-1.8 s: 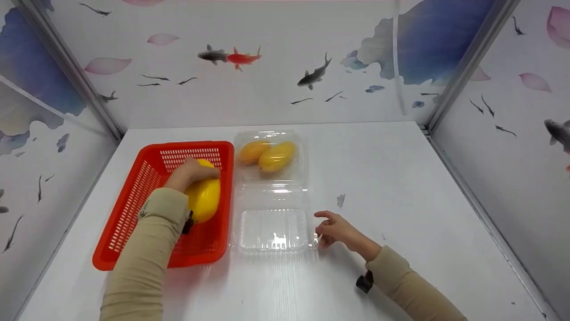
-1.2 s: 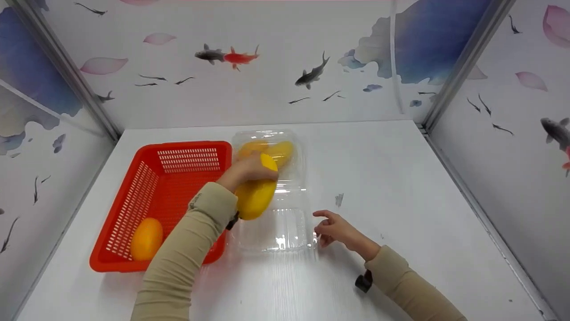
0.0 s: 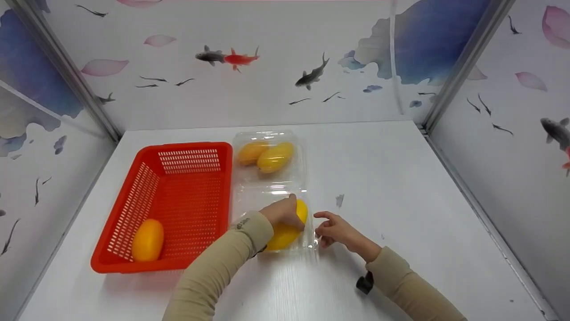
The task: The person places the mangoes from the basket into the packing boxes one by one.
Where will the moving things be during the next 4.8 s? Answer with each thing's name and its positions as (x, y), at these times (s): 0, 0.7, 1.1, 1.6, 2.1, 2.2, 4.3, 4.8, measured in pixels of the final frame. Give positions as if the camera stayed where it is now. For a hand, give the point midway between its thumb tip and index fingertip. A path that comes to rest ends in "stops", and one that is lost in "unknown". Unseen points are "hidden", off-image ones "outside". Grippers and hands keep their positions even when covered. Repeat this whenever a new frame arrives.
left hand: (302, 212) (302, 217) (302, 217) (292, 198) (248, 175) (232, 174) unknown

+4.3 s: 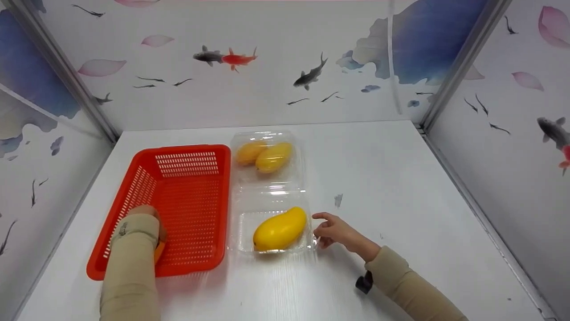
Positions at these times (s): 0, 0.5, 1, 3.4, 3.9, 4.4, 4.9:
small orange mango: hidden hidden (174, 217) hidden hidden (257, 224) (257, 224)

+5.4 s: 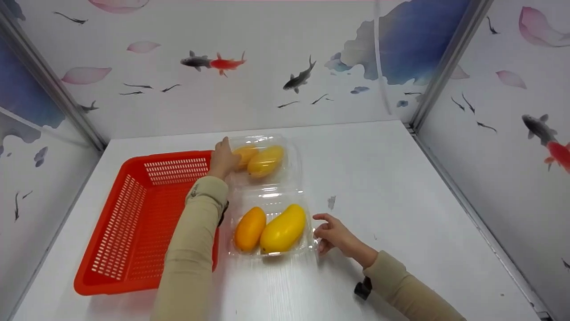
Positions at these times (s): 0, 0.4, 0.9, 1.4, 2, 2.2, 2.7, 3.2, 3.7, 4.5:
large yellow mango: (284, 230) (284, 230) (284, 230) (284, 230) (284, 230) (284, 230) (284, 230) (284, 230) (295, 227) (299, 224)
small orange mango: (250, 229) (250, 229) (250, 229) (250, 229) (250, 229) (250, 229) (250, 229) (250, 229) (261, 229) (265, 225)
clear plastic clamshell box: (272, 225) (272, 225) (272, 224) (271, 224) (273, 223) (273, 224) (272, 225) (271, 226) (282, 223) (286, 220)
left hand: (238, 147) (238, 142) (227, 139) (236, 171) (244, 208) (249, 214) (254, 224) (256, 225) (274, 279) (257, 240)
right hand: (317, 226) (317, 227) (317, 227) (318, 228) (321, 231) (321, 233) (317, 235) (313, 239) (326, 233) (326, 233)

